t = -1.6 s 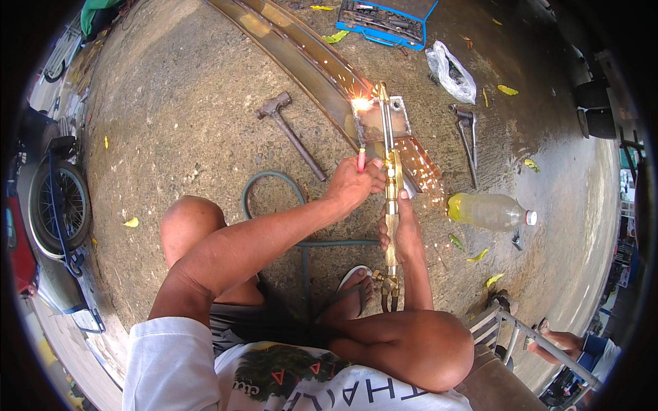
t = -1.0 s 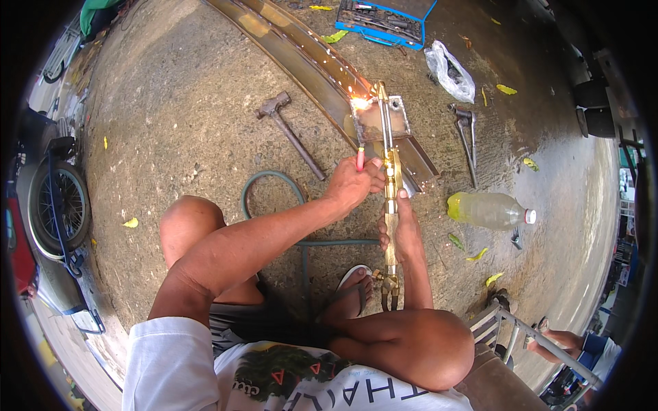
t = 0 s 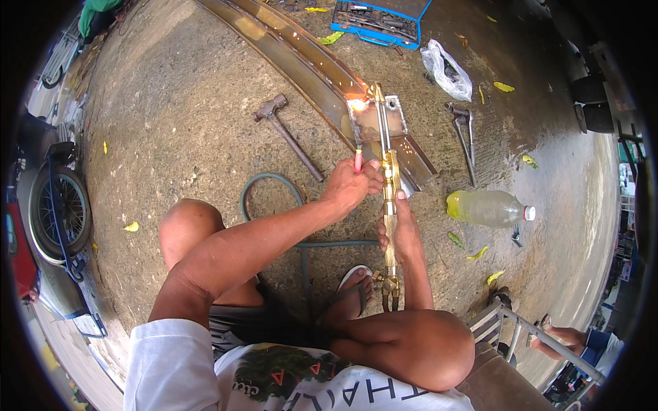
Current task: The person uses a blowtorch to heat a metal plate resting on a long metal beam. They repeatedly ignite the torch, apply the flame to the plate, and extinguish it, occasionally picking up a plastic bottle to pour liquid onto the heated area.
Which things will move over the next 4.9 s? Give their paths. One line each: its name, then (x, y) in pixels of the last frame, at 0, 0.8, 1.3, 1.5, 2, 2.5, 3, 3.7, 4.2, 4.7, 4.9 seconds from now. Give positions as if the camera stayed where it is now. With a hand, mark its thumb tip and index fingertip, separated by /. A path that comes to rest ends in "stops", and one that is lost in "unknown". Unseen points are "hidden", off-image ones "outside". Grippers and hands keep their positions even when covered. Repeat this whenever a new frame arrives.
brass cutting torch: (391, 176) (390, 177) (390, 177) (392, 177) (393, 177) (394, 174) (447, 194) (449, 207) (461, 209) (445, 215) (449, 218)
pink lighter: (358, 160) (358, 162) (358, 161) (359, 161) (360, 161) (359, 160) (382, 212) (357, 250) (347, 266) (348, 278) (345, 281)
left hand: (378, 160)/(378, 175) (377, 161)/(378, 175) (378, 161)/(379, 175) (379, 161)/(380, 176) (379, 160)/(380, 174) (380, 157)/(381, 170) (400, 211)/(399, 210) (371, 259)/(359, 258) (362, 269)/(351, 273) (363, 277)/(357, 275) (361, 280)/(354, 278)
right hand: (404, 189)/(382, 215) (403, 191)/(382, 215) (403, 191)/(383, 216) (404, 191)/(383, 216) (404, 190)/(383, 216) (412, 191)/(383, 213) (462, 231)/(414, 227) (468, 248)/(419, 239) (479, 248)/(432, 243) (473, 244)/(425, 253) (473, 245)/(427, 251)

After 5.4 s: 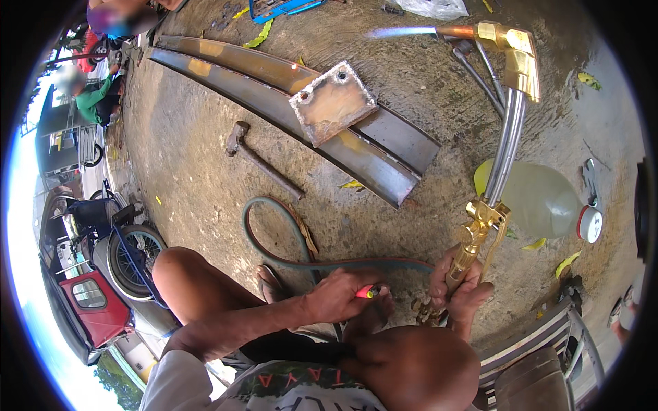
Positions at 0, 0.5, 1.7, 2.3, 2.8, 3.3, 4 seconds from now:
brass cutting torch: (483, 221) (498, 252) (470, 267) (455, 253) (455, 251) (453, 241) (412, 223)
pink lighter: (366, 293) (391, 300) (227, 185) (234, 185) (236, 183) (245, 175) (381, 251)
left hand: (379, 296)/(384, 287) (386, 297)/(397, 297) (234, 171)/(231, 176) (244, 177)/(235, 179) (244, 176)/(235, 177) (250, 178)/(246, 181) (399, 268)/(412, 265)
right hand: (502, 287)/(445, 267) (496, 333)/(444, 291) (420, 278)/(430, 282) (419, 266)/(432, 260) (418, 266)/(432, 260) (404, 289)/(420, 275) (427, 263)/(399, 273)

